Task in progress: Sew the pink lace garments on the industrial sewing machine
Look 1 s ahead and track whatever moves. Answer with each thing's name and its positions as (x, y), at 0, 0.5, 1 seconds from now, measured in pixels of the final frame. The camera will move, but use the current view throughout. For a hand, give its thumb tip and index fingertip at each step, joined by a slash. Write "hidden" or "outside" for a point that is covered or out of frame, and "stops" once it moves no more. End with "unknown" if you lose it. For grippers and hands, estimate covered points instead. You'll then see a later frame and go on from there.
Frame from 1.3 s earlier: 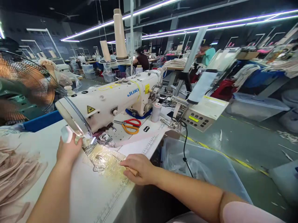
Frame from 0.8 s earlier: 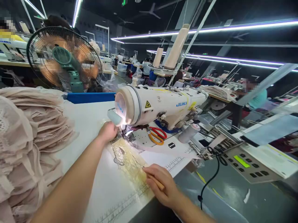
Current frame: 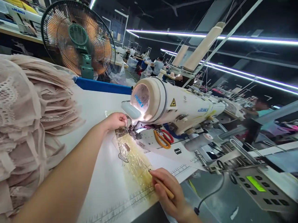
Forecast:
left hand: (127, 125)/(128, 124) (122, 134)/(124, 136) (123, 135)/(117, 133)

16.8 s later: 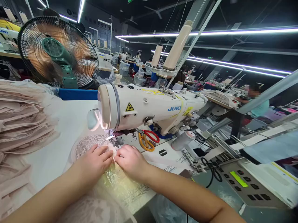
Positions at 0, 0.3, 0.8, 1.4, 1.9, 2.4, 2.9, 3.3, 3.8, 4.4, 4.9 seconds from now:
pink lace garment: (93, 183) (94, 180) (85, 172) (81, 162) (91, 171) (93, 171) (98, 166) (98, 165) (99, 161) (102, 161) (103, 157)
left hand: (102, 168)/(113, 160) (103, 159)/(112, 156) (96, 147)/(108, 146) (99, 170)/(99, 172) (99, 145)/(92, 147) (100, 154)/(105, 152) (109, 150)/(107, 148) (110, 149)/(108, 145) (109, 148)/(104, 148) (101, 174)/(97, 149) (95, 159)/(97, 137)
right hand: (119, 160)/(119, 161) (118, 160)/(115, 156) (117, 158)/(114, 154) (127, 154)/(122, 157) (103, 182)/(101, 187) (114, 180)/(114, 161) (121, 164)/(116, 155) (119, 161)/(115, 153) (118, 157)/(115, 147) (122, 169)/(118, 162) (121, 163)/(116, 156)

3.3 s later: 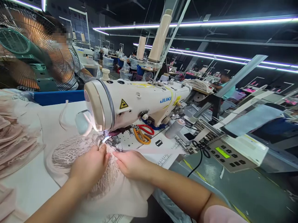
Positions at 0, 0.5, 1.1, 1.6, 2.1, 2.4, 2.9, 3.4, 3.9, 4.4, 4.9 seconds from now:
pink lace garment: (97, 170) (97, 166) (100, 166) (101, 161) (101, 161) (100, 160) (100, 164) (96, 151) (92, 143) (92, 140) (89, 137)
left hand: (106, 152)/(104, 148) (106, 150)/(100, 151) (102, 179)/(92, 154) (92, 165)/(90, 142) (89, 155)/(87, 134) (89, 149)/(85, 130) (96, 150)/(94, 140) (108, 186)/(118, 166) (94, 168)/(111, 160) (110, 173)/(114, 167) (104, 163)/(109, 158)
right hand: (119, 161)/(113, 154) (116, 158)/(112, 148) (123, 168)/(117, 163) (120, 163)/(115, 157) (121, 164)/(112, 151) (120, 163)/(112, 151) (121, 168)/(122, 163) (139, 183)/(134, 176) (129, 176)/(124, 167) (125, 172)/(121, 163) (120, 165)/(116, 156)

